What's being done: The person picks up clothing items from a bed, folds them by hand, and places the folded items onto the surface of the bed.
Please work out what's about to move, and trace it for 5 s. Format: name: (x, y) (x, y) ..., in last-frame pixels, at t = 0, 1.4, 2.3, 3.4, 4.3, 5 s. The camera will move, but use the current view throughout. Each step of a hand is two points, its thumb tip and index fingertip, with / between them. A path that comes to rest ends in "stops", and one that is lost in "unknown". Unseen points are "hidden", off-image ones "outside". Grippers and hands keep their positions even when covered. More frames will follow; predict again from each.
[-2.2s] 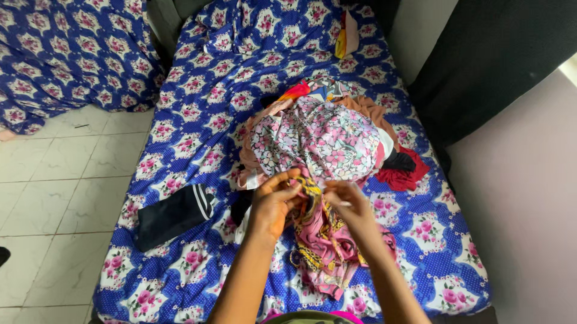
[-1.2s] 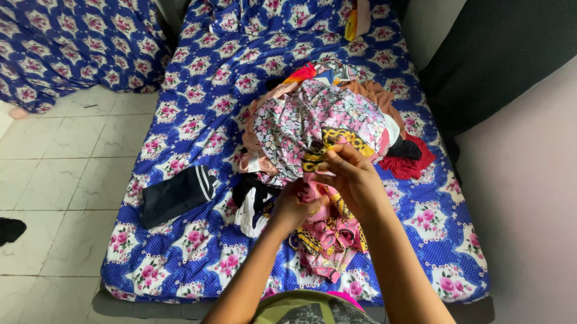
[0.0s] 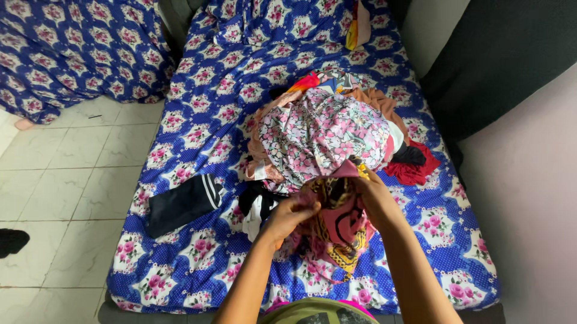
pink garment with black and gold chain print: (334, 218) (335, 217) (315, 205) (323, 217) (329, 208) (316, 225)
left hand: (317, 209)/(317, 209) (313, 192)/(321, 191) (303, 187)/(311, 179) (289, 178)/(308, 175) (232, 175)/(258, 163) (296, 176)/(300, 178)
right hand: (355, 180)/(353, 168) (345, 175)/(346, 178) (339, 203)/(330, 194) (355, 171)/(341, 188) (435, 177)/(428, 183) (316, 188)/(320, 182)

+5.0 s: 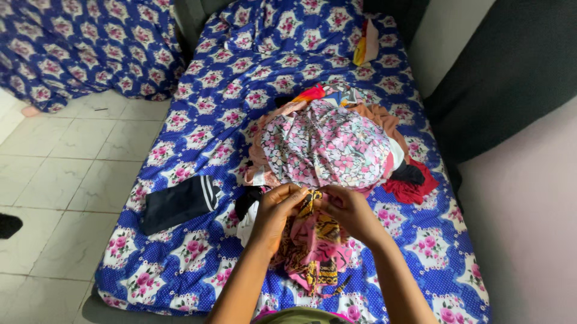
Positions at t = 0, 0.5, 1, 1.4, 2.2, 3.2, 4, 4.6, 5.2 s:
pink garment with black and gold chain print: (314, 241) (357, 236) (363, 229) (361, 225) (350, 219) (309, 232) (328, 249) (335, 250) (335, 248)
left hand: (298, 190)/(302, 192) (329, 226)/(330, 203) (302, 194)/(306, 186) (313, 209)/(321, 191) (284, 182)/(280, 178) (284, 161)/(292, 161) (332, 200)/(336, 175) (344, 229)/(350, 171) (321, 198)/(348, 168)
right hand: (317, 204)/(321, 197) (377, 190)/(373, 193) (467, 184)/(454, 187) (457, 179)/(442, 183) (428, 172)/(421, 175) (357, 271)/(343, 268) (342, 212)/(337, 207) (349, 206)/(349, 196) (345, 222)/(350, 206)

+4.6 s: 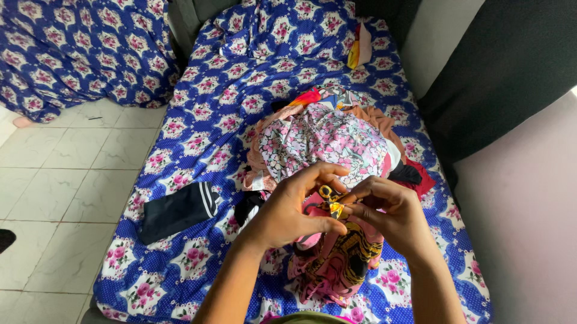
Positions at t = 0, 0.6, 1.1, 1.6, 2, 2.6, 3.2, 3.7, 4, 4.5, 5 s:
pink garment with black and gold chain print: (336, 254) (336, 252) (335, 244) (315, 218) (324, 211) (352, 229) (334, 224) (357, 206) (350, 224) (330, 237) (332, 206)
left hand: (345, 232)/(349, 174) (321, 202)/(347, 171) (318, 176)/(322, 183) (277, 148)/(285, 154) (279, 172)/(281, 164) (336, 199)/(346, 199) (336, 192)/(348, 190) (328, 217)/(323, 193) (330, 188)/(344, 167) (335, 191)/(337, 189) (308, 202)/(306, 191)
right hand: (349, 209)/(349, 199) (345, 225)/(349, 209) (347, 234)/(355, 215) (360, 242)/(367, 228) (398, 220)/(394, 198) (415, 177)/(417, 167) (375, 185)/(354, 180) (422, 171)/(393, 166) (408, 175)/(376, 169) (366, 224)/(353, 204) (369, 161)/(355, 163)

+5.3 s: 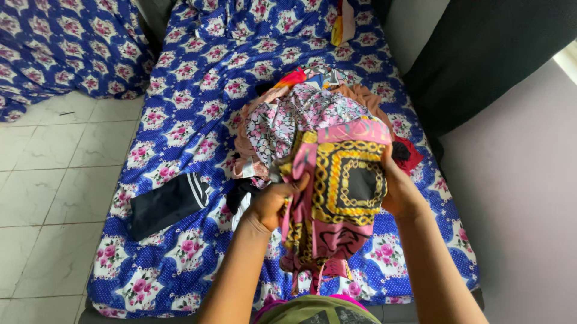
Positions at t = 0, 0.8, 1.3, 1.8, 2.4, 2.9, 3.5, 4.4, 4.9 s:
pink garment with black and gold chain print: (332, 196) (264, 131) (260, 126) (261, 152) (244, 186) (326, 184) (329, 197) (328, 206) (340, 197)
left hand: (303, 181)/(307, 162) (213, 85)/(227, 72) (210, 68)/(231, 57) (209, 100)/(230, 87) (201, 149)/(217, 140) (296, 167)/(298, 153) (290, 190)/(290, 180) (302, 204)/(303, 189) (305, 195)/(307, 185)
right hand: (384, 151)/(353, 155) (334, 249)/(337, 240) (324, 223)/(325, 217) (357, 193)/(353, 186) (430, 156)/(425, 147) (349, 174)/(341, 172) (354, 189)/(344, 171) (338, 187)/(331, 180) (358, 171)/(350, 162)

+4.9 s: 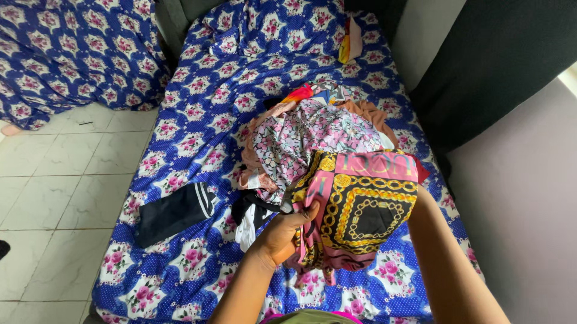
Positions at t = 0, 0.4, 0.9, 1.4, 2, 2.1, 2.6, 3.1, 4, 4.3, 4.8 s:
pink garment with black and gold chain print: (347, 212) (333, 228) (327, 220) (328, 225) (310, 224) (308, 227) (318, 232) (339, 225) (323, 208) (319, 203) (317, 204)
left hand: (312, 208)/(315, 199) (304, 195)/(314, 188) (302, 188)/(306, 187) (299, 168)/(305, 170) (299, 189)/(309, 191) (299, 188)/(312, 190) (301, 182)/(320, 198) (306, 212)/(293, 184) (274, 214)/(278, 200) (302, 217)/(284, 197) (284, 211)/(290, 199)
right hand: (365, 187)/(358, 178) (387, 188)/(367, 193) (358, 209)/(357, 219) (391, 168)/(376, 162) (321, 246)/(316, 189) (316, 251)/(304, 196) (341, 230)/(321, 202) (355, 200)/(353, 195) (341, 196)/(338, 189) (329, 187)/(324, 181) (357, 211)/(342, 208)

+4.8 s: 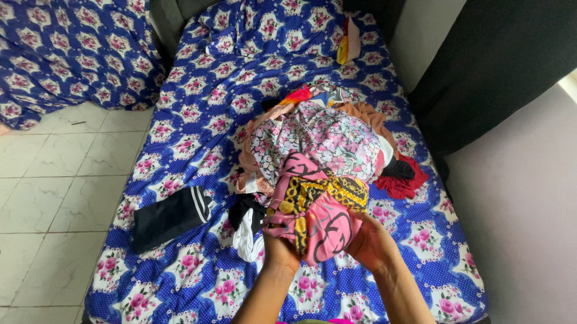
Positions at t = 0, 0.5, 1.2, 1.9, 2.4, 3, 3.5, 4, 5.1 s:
pink garment with black and gold chain print: (316, 207) (309, 222) (316, 204) (332, 232) (349, 257) (288, 250) (255, 222) (206, 209) (189, 216)
left hand: (283, 214)/(288, 202) (286, 220)/(290, 208) (283, 223)/(290, 203) (286, 208)/(286, 193) (313, 238)/(316, 226) (265, 244)/(269, 241) (234, 224)/(220, 215) (186, 213)/(170, 206) (169, 219)/(160, 230)
right hand: (356, 214)/(341, 211) (328, 185)/(325, 180) (369, 195)/(333, 190) (356, 207)/(343, 208) (346, 230)/(334, 228) (330, 219)/(308, 227) (276, 209)/(276, 207) (231, 197)/(235, 179) (226, 198)/(231, 195)

